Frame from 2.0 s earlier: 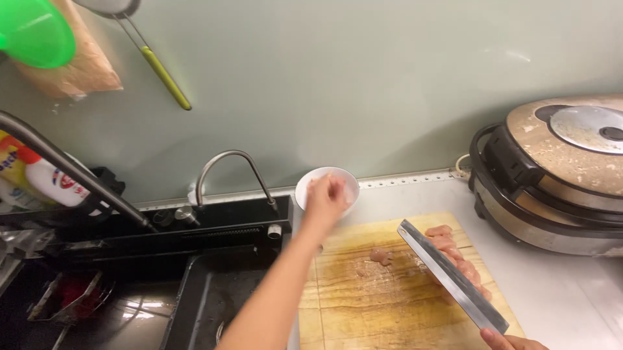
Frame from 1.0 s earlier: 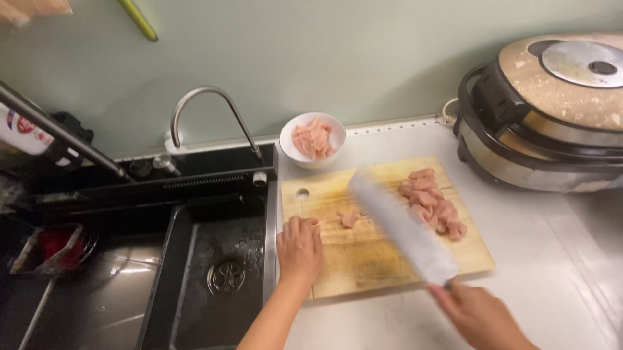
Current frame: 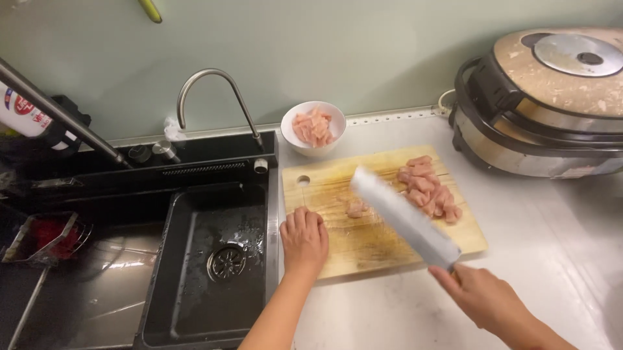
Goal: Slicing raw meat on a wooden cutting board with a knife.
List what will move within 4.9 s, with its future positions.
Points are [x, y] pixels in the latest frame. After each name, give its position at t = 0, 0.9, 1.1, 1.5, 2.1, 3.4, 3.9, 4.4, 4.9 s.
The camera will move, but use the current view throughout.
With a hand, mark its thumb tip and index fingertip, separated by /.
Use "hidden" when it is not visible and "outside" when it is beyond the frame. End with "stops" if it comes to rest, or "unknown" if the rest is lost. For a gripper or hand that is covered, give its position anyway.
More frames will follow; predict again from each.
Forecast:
steel cleaver: [409, 221] [412, 242] [414, 248] [413, 249] [435, 211] [471, 194] [465, 187] [469, 188] [416, 203]
small chunk of raw meat: [357, 209] [357, 209] [357, 209] [357, 209] [375, 205] hidden hidden hidden hidden
small slice of raw meat: hidden hidden hidden hidden hidden hidden [409, 158] [410, 155] [359, 193]
left hand: [321, 226]/[319, 221] [320, 228]/[317, 225] [321, 228]/[318, 222] [320, 223]/[317, 220] [367, 223]/[374, 210] [403, 178]/[401, 171] [407, 171]/[406, 168] [412, 172]/[405, 159] [337, 218]/[331, 199]
right hand: [432, 270]/[454, 298] [442, 278]/[468, 309] [441, 288]/[467, 313] [447, 287]/[466, 313] [462, 253]/[481, 285] [500, 240]/[510, 273] [491, 230]/[503, 263] [495, 232]/[506, 265] [441, 254]/[458, 274]

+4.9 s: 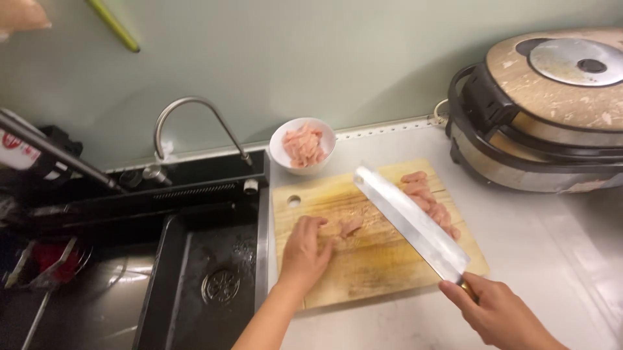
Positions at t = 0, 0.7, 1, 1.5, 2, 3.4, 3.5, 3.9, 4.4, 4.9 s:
steel cleaver: [414, 226] [402, 250] [399, 248] [403, 234] [417, 266] [446, 211] [447, 205] [465, 205] [480, 218] [428, 223]
small slice of raw meat: [350, 226] [350, 226] [350, 226] [350, 226] [350, 226] [362, 224] [348, 197] hidden hidden hidden
long tapered strip of raw meat: hidden hidden hidden hidden hidden hidden hidden hidden [417, 170] [344, 225]
left hand: [330, 244]/[324, 224] [319, 253]/[315, 244] [319, 253]/[316, 245] [317, 253]/[315, 244] [317, 257]/[315, 248] [353, 233]/[360, 228] [339, 202]/[346, 200] [362, 166]/[372, 153] [415, 171]/[413, 172] [328, 253]/[324, 228]
right hand: [440, 282]/[459, 303] [430, 301]/[457, 333] [419, 290]/[447, 313] [429, 287]/[453, 317] [442, 315]/[472, 344] [471, 258]/[485, 284] [473, 254]/[487, 281] [491, 256]/[504, 286] [507, 272]/[519, 302] [462, 280]/[478, 297]

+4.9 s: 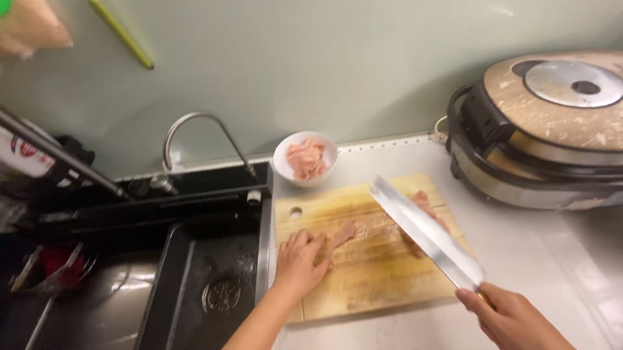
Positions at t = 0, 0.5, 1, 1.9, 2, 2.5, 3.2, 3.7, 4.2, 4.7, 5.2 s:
steel cleaver: [428, 234] [402, 244] [396, 278] [401, 273] [403, 262] [450, 226] [475, 228] [459, 229] [441, 229] [428, 239] [382, 261]
long tapered strip of raw meat: [344, 234] [339, 239] [339, 239] [339, 239] [337, 244] [360, 228] hidden hidden hidden hidden hidden
strip of raw meat: hidden hidden hidden hidden hidden hidden [416, 188] [371, 212] [377, 224] [339, 241] hidden
left hand: [328, 262]/[325, 237] [319, 265]/[314, 256] [307, 267]/[311, 264] [331, 256]/[326, 239] [338, 252]/[331, 230] [358, 234]/[361, 227] [414, 206]/[415, 198] [368, 218]/[360, 220] [381, 221]/[370, 225] [352, 247]/[340, 235] [308, 258]/[306, 237]
right hand: [462, 293]/[479, 311] [425, 304]/[444, 331] [426, 326]/outside [427, 318]/[446, 339] [433, 306]/[454, 335] [477, 276]/[492, 303] [503, 282]/[518, 315] [489, 283]/[505, 312] [467, 281]/[490, 317] [453, 290]/[467, 320] [412, 309]/[444, 341]

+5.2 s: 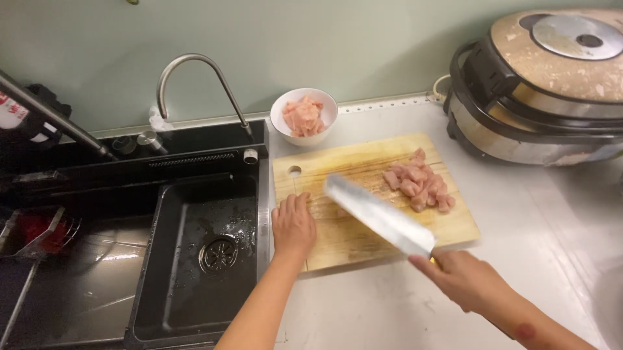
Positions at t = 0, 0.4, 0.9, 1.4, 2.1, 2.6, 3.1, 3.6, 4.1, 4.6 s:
steel cleaver: [383, 217] [392, 206] [409, 211] [406, 212] [407, 187] [414, 231] [419, 216] [407, 199] [407, 225] [427, 191]
strip of raw meat: hidden hidden hidden [356, 185] [356, 185] [356, 185] [356, 185] [356, 185] [356, 185] [367, 197]
left hand: [308, 217]/[306, 196] [308, 211]/[307, 199] [309, 214]/[308, 204] [309, 215]/[310, 204] [319, 209]/[318, 204] [320, 209]/[319, 203] [319, 210]/[319, 204] [321, 209]/[321, 203] [320, 206]/[322, 201] [357, 208]/[361, 204]
right hand: [412, 259]/[440, 287] [419, 254]/[440, 283] [429, 254]/[454, 280] [431, 254]/[456, 284] [432, 235]/[444, 265] [437, 274]/[466, 303] [447, 262]/[470, 297] [427, 248]/[445, 275] [434, 262]/[458, 288] [451, 235]/[467, 264]

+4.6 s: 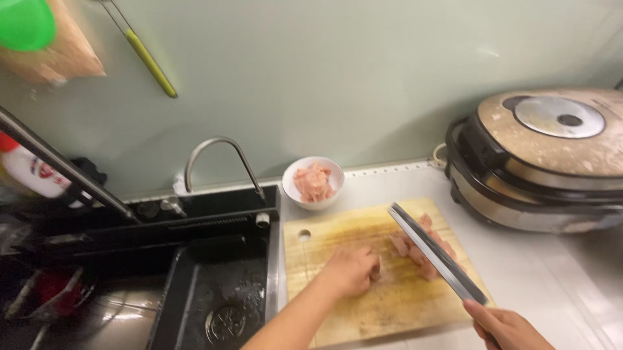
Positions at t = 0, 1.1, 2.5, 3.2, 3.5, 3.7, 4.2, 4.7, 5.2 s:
steel cleaver: [438, 255] [451, 244] [407, 266] [412, 277] [415, 279] [415, 304] [415, 281] [412, 298] [416, 287]
thin strip of raw meat: hidden [407, 235] [353, 286] stops
left hand: [368, 273]/[372, 269] [398, 256]/[402, 241] [331, 283]/[327, 270] stops
right hand: [467, 304]/[488, 337] [478, 288]/[498, 327] [436, 331]/outside [441, 345]/outside [449, 344]/outside outside [448, 346]/outside [444, 345]/outside outside

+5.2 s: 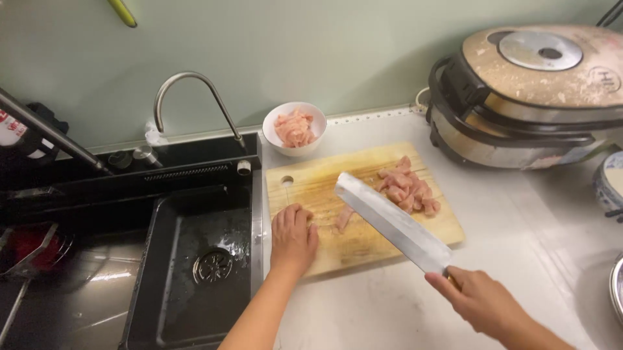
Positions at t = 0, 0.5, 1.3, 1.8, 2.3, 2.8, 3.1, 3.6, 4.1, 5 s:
steel cleaver: [395, 224] [411, 202] [437, 191] [431, 197] [386, 228] [394, 220] [400, 210] [387, 245] [408, 199] [440, 195]
thin strip of raw meat: [344, 219] [355, 207] hidden hidden hidden hidden hidden hidden hidden hidden
short strip of raw meat: hidden hidden [381, 169] [352, 191] [348, 199] [344, 208] [344, 208] [344, 208] [344, 208] hidden
left hand: [315, 227]/[309, 216] [358, 223]/[350, 199] [377, 177]/[375, 160] [355, 194]/[341, 184] [314, 228]/[312, 227] [314, 227]/[314, 226] [313, 227]/[314, 225] [313, 228]/[313, 225] [328, 223]/[326, 214] [362, 170]/[373, 155]
right hand: [429, 275]/[450, 299] [435, 241]/[454, 272] [462, 233]/[473, 259] [456, 244]/[469, 269] [414, 266]/[432, 289] [418, 268]/[436, 290] [421, 258]/[443, 289] [416, 281]/[444, 309] [438, 245]/[451, 277] [464, 238]/[473, 265]

